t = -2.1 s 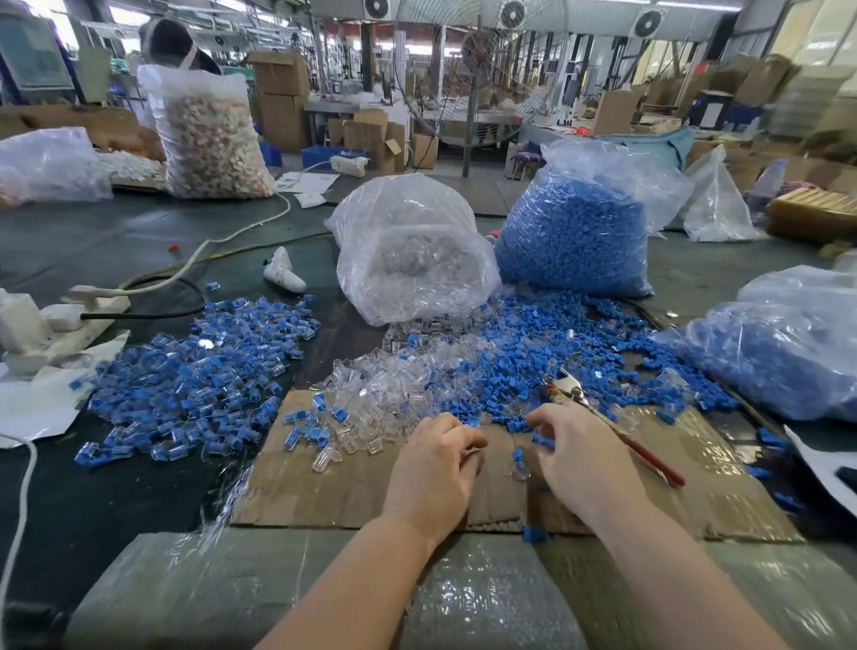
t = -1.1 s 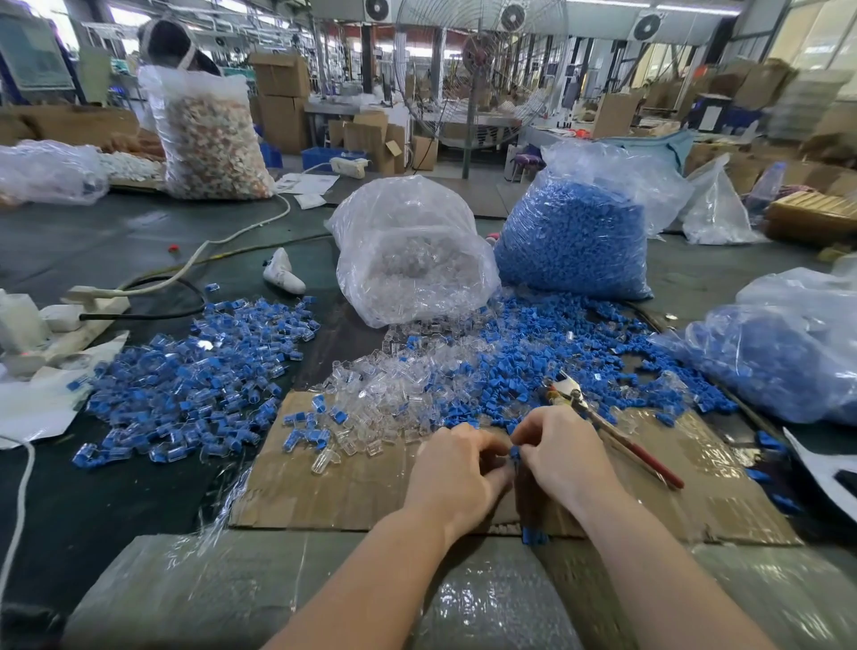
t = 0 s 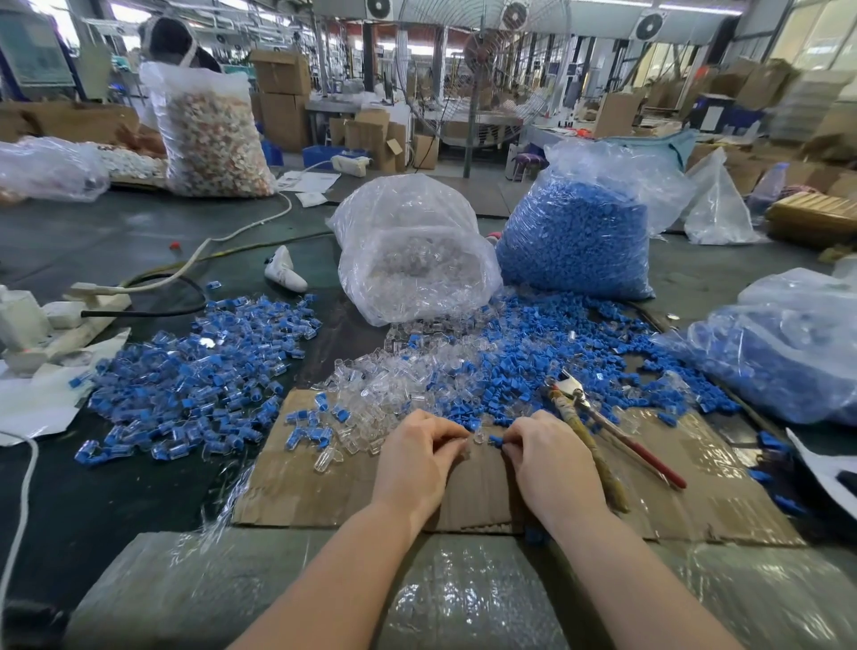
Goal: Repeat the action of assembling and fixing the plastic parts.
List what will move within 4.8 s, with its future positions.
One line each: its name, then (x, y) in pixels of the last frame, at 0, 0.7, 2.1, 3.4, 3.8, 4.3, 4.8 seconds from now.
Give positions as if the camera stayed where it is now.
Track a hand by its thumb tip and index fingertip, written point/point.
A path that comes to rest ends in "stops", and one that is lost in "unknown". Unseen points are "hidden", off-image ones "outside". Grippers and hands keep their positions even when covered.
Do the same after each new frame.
red-handled pliers: (592, 422) (592, 422) (592, 422) (592, 422) (592, 422) (587, 417) (560, 405)
small blue plastic insert: (495, 441) (490, 438) (461, 432) (464, 436) (461, 432) hidden hidden
small clear plastic housing: (471, 440) (464, 438) (449, 431) (456, 436) (453, 432) hidden hidden
left hand: (468, 434)/(472, 427) (459, 426)/(469, 423) (448, 429)/(456, 423) (455, 433)/(463, 426) (451, 431)/(459, 426) (452, 431)/(457, 424) (448, 422)/(453, 418)
right hand: (504, 424)/(499, 426) (491, 424)/(496, 426) (469, 436)/(464, 432) (462, 441)/(456, 425) (456, 441)/(455, 418) (570, 432)/(625, 412) (553, 410)/(573, 426)

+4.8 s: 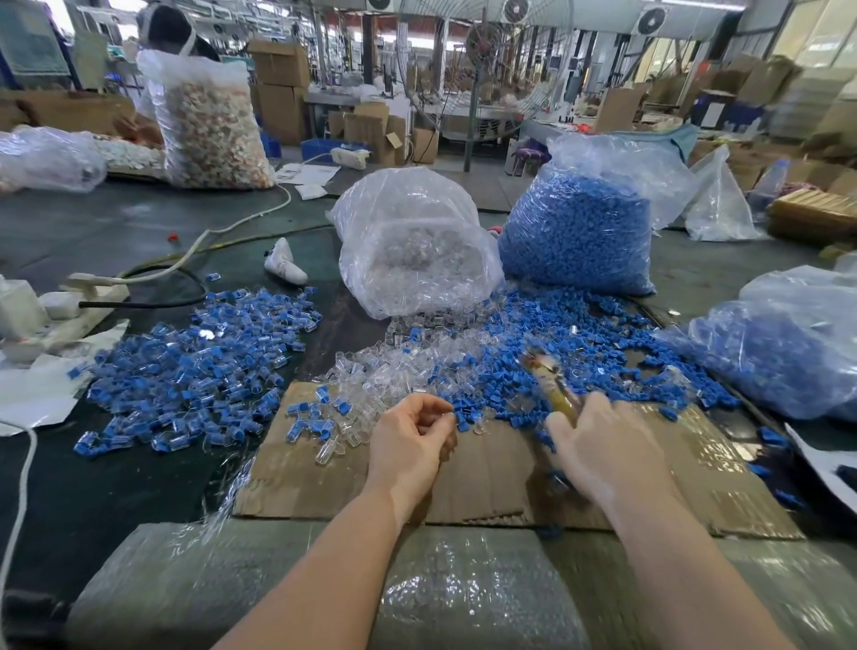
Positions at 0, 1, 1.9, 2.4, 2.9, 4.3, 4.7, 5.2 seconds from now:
red-handled pliers: (562, 398) (497, 447) (492, 443) (582, 400) (568, 391) (591, 411) stops
left hand: (450, 415)/(455, 410) (438, 402)/(442, 397) (434, 403)/(439, 397) (442, 410)/(453, 396) (437, 406)/(444, 396) (507, 518)/(511, 499) (472, 425)/(477, 421) (465, 419)/(470, 412)
right hand: (555, 403)/(575, 420) (502, 477)/(507, 472) (491, 486)/(478, 471) (555, 411)/(598, 394) (547, 397)/(574, 367) (536, 407)/(518, 393) (526, 403)/(512, 397) (498, 415)/(488, 396)

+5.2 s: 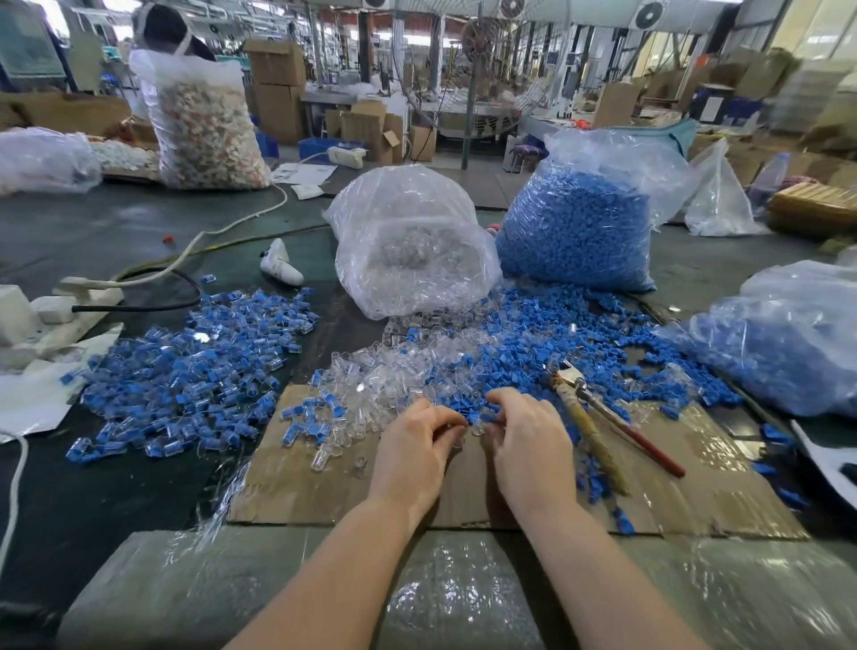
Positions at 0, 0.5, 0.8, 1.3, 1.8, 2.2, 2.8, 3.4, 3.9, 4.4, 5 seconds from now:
red-handled pliers: (589, 411) (589, 411) (589, 411) (589, 411) (589, 411) (589, 411) (589, 411) (589, 411) (583, 406) (561, 396) (491, 433)
small blue plastic insert: hidden hidden hidden hidden (466, 426) (463, 430) (463, 430) (463, 429) hidden hidden (438, 389)
small clear plastic housing: (465, 429) (455, 423) (455, 424) (454, 425) (454, 426) (455, 430) (455, 429) (456, 429) hidden hidden (432, 391)
left hand: (464, 420)/(469, 413) (451, 424)/(461, 398) (452, 423)/(465, 411) (454, 421)/(463, 411) (453, 423)/(461, 417) (454, 426)/(460, 419) (452, 425)/(463, 418) (457, 427)/(464, 423) (459, 426)/(463, 423) (457, 422)/(459, 417) (429, 390)/(432, 390)
right hand: (497, 416)/(487, 397) (484, 422)/(483, 423) (494, 415)/(494, 419) (508, 394)/(505, 399) (472, 424)/(473, 429) (465, 426)/(468, 431) (463, 437)/(455, 419) (458, 436)/(456, 419) (571, 416)/(618, 401) (557, 403)/(577, 412) (500, 469)/(489, 461)

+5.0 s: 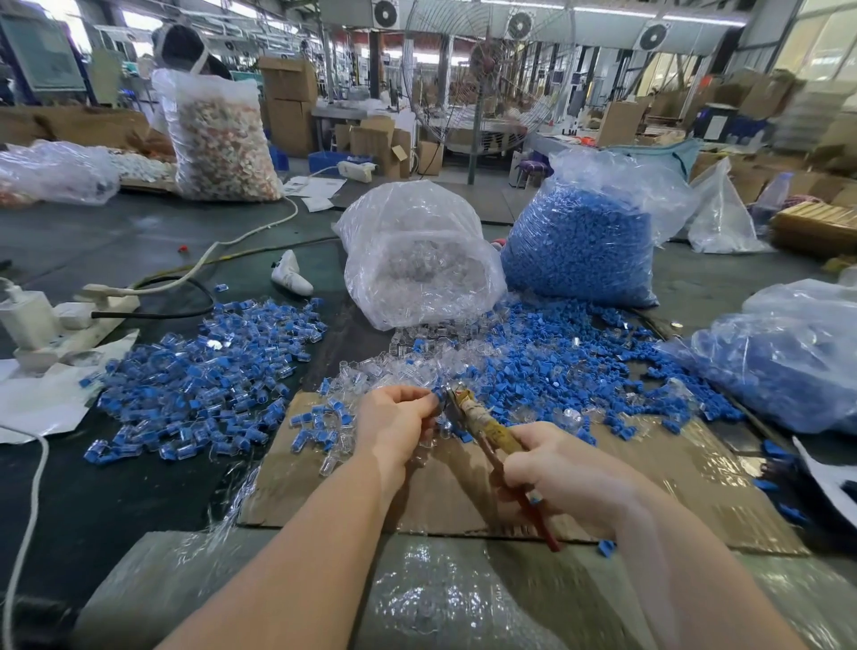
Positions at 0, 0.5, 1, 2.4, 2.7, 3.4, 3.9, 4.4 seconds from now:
red-handled pliers: (495, 442) (492, 439) (496, 443) (573, 416) (569, 409) (587, 429) stops
left hand: (434, 400)/(438, 400) (432, 397)/(435, 395) (435, 399)/(438, 394) (439, 416)/(440, 404) (453, 426)/(455, 408) (453, 429)/(452, 414) (457, 438)/(460, 420) (450, 435)/(453, 420)
right hand: (503, 478)/(493, 470) (503, 474)/(492, 464) (507, 465)/(501, 469) (552, 427)/(593, 409) (551, 419)/(582, 394) (474, 425)/(473, 418) (463, 439)/(460, 432) (461, 439)/(460, 435)

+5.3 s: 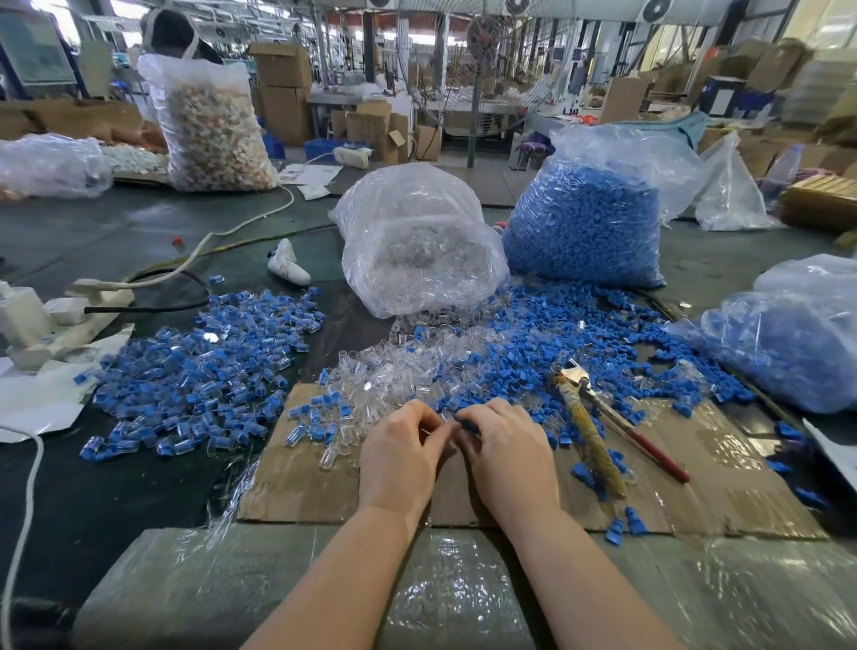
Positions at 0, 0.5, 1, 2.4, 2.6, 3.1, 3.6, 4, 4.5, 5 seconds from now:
small blue plastic insert: hidden hidden hidden hidden (480, 417) (470, 430) stops
left hand: (456, 418)/(445, 428) (463, 422)/(450, 428) (467, 428)/(457, 427) (459, 423)/(461, 412) (457, 424)/(459, 414) (462, 435)/(464, 423) stops
right hand: (457, 417)/(454, 410) (482, 415)/(472, 410) (501, 385)/(489, 376) (497, 408)/(483, 398) (484, 422)/(477, 410) (472, 433)/(475, 432) (468, 434)/(472, 429) (464, 435)/(459, 422) (461, 438)/(456, 422) (477, 423)/(485, 402)

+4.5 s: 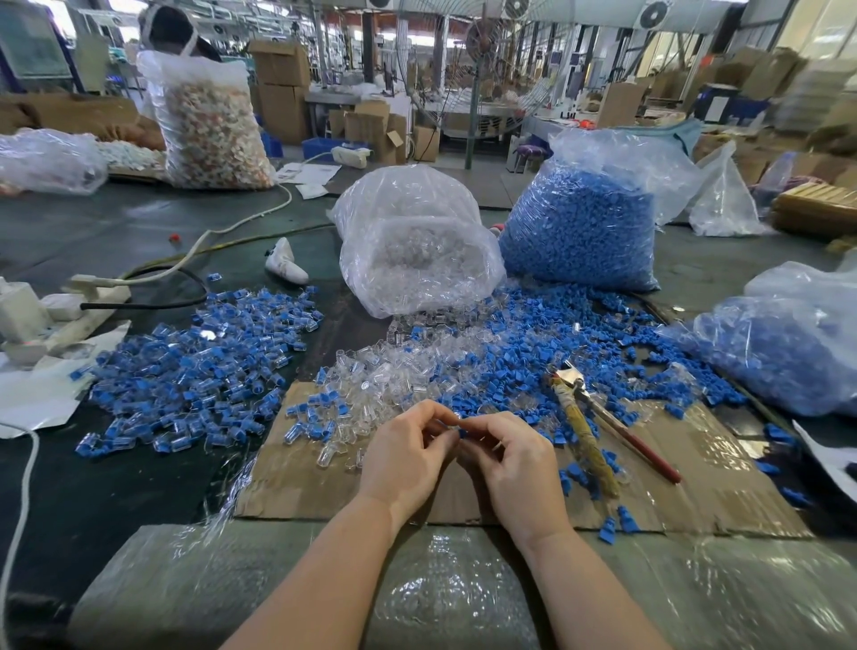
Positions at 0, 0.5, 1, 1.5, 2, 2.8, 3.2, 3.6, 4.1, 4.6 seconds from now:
red-handled pliers: (589, 415) (589, 415) (577, 401) (521, 391) (498, 434) (496, 431) (497, 434) (496, 411) (562, 404) (564, 403)
small blue plastic insert: (462, 432) (462, 434) (462, 433) (452, 411) (443, 391) (445, 388) (446, 391) hidden hidden hidden
small clear plastic housing: (454, 430) (455, 431) (455, 430) (446, 411) (437, 393) (439, 389) (440, 392) hidden hidden hidden
left hand: (457, 431)/(464, 425) (460, 431)/(464, 425) (461, 429)/(465, 426) (453, 412)/(457, 407) (434, 393)/(437, 388) (434, 387)/(437, 382) (437, 390)/(440, 384) (423, 381)/(426, 376) (330, 382)/(339, 368) (433, 408)/(435, 394)
right hand: (457, 438)/(452, 422) (473, 423)/(481, 402) (569, 421)/(609, 416) (523, 404)/(540, 430) (503, 470)/(503, 467) (512, 456)/(500, 460) (512, 455)/(495, 458) (479, 441)/(479, 439) (541, 415)/(579, 392) (550, 414)/(588, 383)

